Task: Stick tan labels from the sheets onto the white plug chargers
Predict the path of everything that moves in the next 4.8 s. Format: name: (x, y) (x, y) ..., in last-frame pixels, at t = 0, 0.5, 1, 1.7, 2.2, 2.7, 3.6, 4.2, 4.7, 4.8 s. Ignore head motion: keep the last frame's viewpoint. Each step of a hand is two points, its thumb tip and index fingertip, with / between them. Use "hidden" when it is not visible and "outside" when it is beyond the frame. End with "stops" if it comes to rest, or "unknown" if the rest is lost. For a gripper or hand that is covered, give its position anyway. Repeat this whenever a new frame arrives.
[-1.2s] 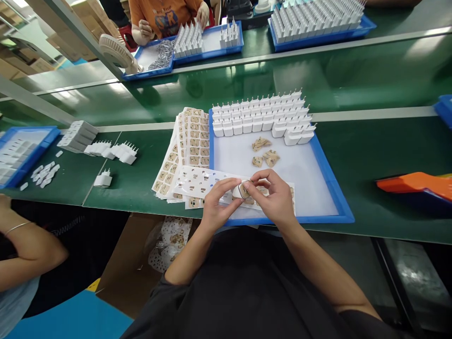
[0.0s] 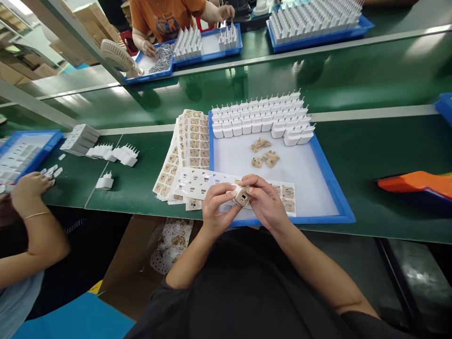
white plug charger: (242, 196) (242, 197) (233, 189) (100, 183) (93, 186) stops
white plug charger: (218, 132) (218, 132) (218, 132) (218, 132) (218, 132) (218, 132) (218, 132) (219, 130) (241, 178) (240, 179)
tan label: (243, 197) (244, 198) (259, 188) (264, 159) hidden hidden hidden hidden hidden hidden
tan label: hidden hidden hidden hidden (240, 184) (240, 186) (248, 183) (252, 176) (250, 194) (249, 196)
partly used label sheet: (232, 190) (232, 190) (232, 190) (232, 190) (231, 192) (235, 197) (237, 198) (230, 198) stops
left hand: (241, 201)/(235, 195) (243, 204)/(235, 194) (239, 199)/(228, 184) (119, 181)/(107, 182) (198, 171)/(199, 163) (232, 181)/(232, 180) (231, 177)/(232, 173) (220, 138)/(219, 128) (234, 177)/(236, 170) (238, 183)/(233, 171)
right hand: (248, 188)/(242, 186) (246, 187)/(245, 189) (263, 179)/(260, 180) (264, 169)/(261, 164) (251, 185)/(249, 185) (246, 186)/(239, 182) (255, 178)/(256, 181) (257, 174)/(257, 175) (257, 191)/(258, 190) (256, 194)/(258, 192)

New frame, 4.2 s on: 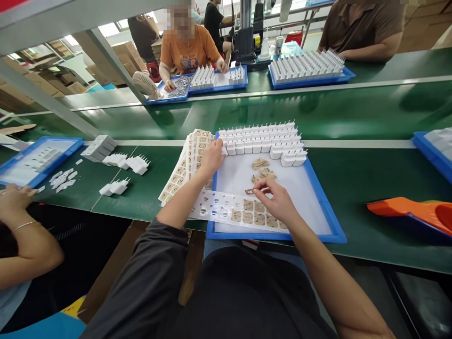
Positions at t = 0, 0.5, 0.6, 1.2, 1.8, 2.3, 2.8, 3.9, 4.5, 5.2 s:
white plug charger: (223, 149) (239, 191) (238, 192) (240, 199) (241, 201) (240, 201) (239, 200) (237, 197) (239, 200) (228, 193)
tan label: (249, 191) (247, 206) (246, 208) (249, 202) (246, 201) (244, 202) (243, 202) (239, 200) (241, 207) (245, 205)
left hand: (223, 156)/(223, 147) (233, 190)/(235, 184) (237, 195)/(233, 185) (244, 207)/(240, 189) (245, 209)/(242, 193) (245, 210)/(242, 193) (245, 209)/(242, 193) (240, 207)/(233, 194) (243, 209)/(238, 204) (236, 202)/(226, 187)
right hand: (254, 189)/(255, 190) (253, 202)/(254, 202) (252, 205)/(253, 204) (255, 197)/(257, 196) (251, 195)/(254, 196) (250, 196)/(253, 197) (248, 195)/(251, 196) (242, 202)/(241, 193) (245, 199)/(245, 197) (252, 199)/(251, 199)

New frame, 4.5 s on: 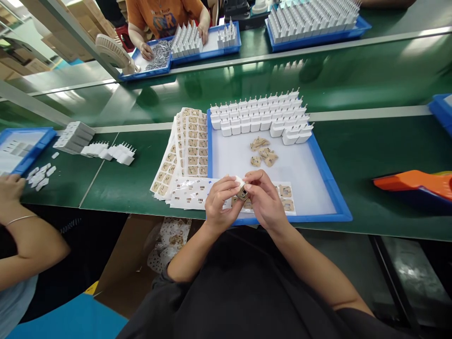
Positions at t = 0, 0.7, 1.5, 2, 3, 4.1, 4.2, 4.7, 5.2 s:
white plug charger: (240, 189) (227, 182) (102, 178) stops
tan label: hidden hidden hidden (237, 209) (234, 206) (234, 199) (234, 198) (235, 203) (232, 200)
left hand: (244, 196)/(239, 192) (236, 189)/(224, 172) (108, 178)/(96, 181) (233, 198)/(233, 177) (229, 198)/(238, 180) (224, 206)/(241, 177) (224, 207)/(242, 179) (222, 205)/(241, 180) (224, 203)/(239, 179)
right hand: (246, 185)/(246, 184) (255, 185)/(254, 185) (252, 178)/(248, 175) (248, 188)/(247, 190) (236, 204)/(231, 206) (239, 200)/(241, 201) (240, 195)/(242, 198) (239, 214)/(237, 209) (241, 201)/(237, 202)

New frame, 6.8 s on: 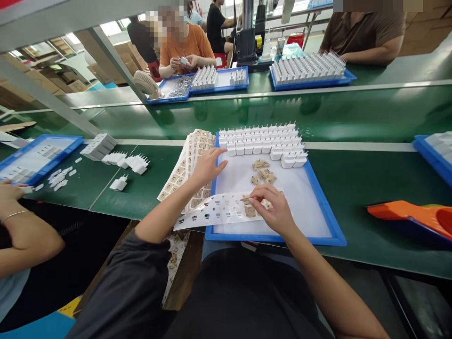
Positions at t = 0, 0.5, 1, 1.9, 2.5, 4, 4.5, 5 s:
white plug charger: (231, 150) (232, 150) (234, 204) (238, 210) (239, 209) (236, 208) stops
tan label: (246, 199) (246, 204) (249, 222) (243, 209) (242, 210) (238, 215) stops
left hand: (227, 162)/(228, 152) (230, 156)/(230, 151) (235, 215)/(228, 198) (243, 218)/(238, 201) (243, 218)/(239, 202) (241, 216)/(236, 210) (241, 218)/(235, 213) (240, 218)/(231, 205)
right hand: (252, 198)/(250, 202) (249, 200)/(248, 203) (253, 213)/(253, 214) (248, 204)/(250, 203) (248, 204)/(249, 204) (240, 208)/(241, 205) (243, 214)/(241, 205) (243, 223)/(242, 224)

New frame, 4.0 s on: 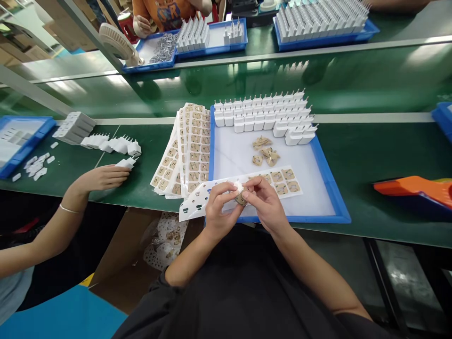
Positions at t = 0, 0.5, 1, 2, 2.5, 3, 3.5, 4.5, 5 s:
white plug charger: (239, 193) (239, 196) (237, 192) (116, 177) stops
white plug charger: (279, 131) (279, 131) (279, 131) (279, 131) (282, 128) (223, 179) (234, 188) (237, 190) (240, 195)
tan label: (241, 199) (241, 198) (241, 202) (268, 156) hidden hidden hidden hidden hidden
tan label: hidden hidden hidden hidden (256, 180) (255, 182) (254, 183) (277, 178) (245, 203)
left hand: (243, 200)/(238, 195) (244, 202)/(237, 197) (242, 202)/(233, 188) (126, 182)/(110, 184) (122, 185)/(100, 187) (225, 197)/(215, 171) (245, 192)/(240, 188) (248, 196)/(243, 187) (250, 202)/(244, 184)
right hand: (243, 192)/(244, 188) (247, 197)/(244, 189) (247, 208)/(246, 210) (270, 163)/(264, 158) (284, 124)/(281, 126) (233, 175)/(234, 168) (256, 194)/(250, 190) (279, 186)/(279, 188) (250, 197)/(253, 198)

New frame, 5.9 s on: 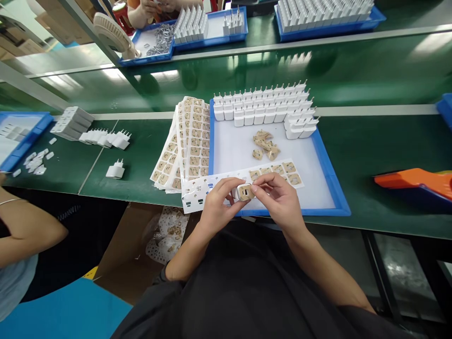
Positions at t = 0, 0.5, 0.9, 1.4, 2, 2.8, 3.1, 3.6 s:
white plug charger: (242, 192) (240, 192) (238, 191) (239, 189) (240, 192) (225, 184) (184, 168) (111, 171)
tan label: (245, 192) (243, 192) (240, 191) (238, 191) (241, 197) (255, 197) (270, 145) hidden
left hand: (247, 198)/(246, 184) (246, 197)/(245, 183) (243, 194)/(243, 183) (242, 195)/(236, 183) (245, 192)/(242, 188) (233, 190)/(225, 177) (189, 176)/(175, 167) (129, 172)/(116, 174)
right hand: (252, 186)/(254, 186) (248, 186)/(252, 186) (245, 187)/(247, 185) (241, 195)/(242, 183) (247, 188)/(247, 186) (256, 187)/(256, 186) (270, 152)/(268, 144) (272, 156)/(268, 151)

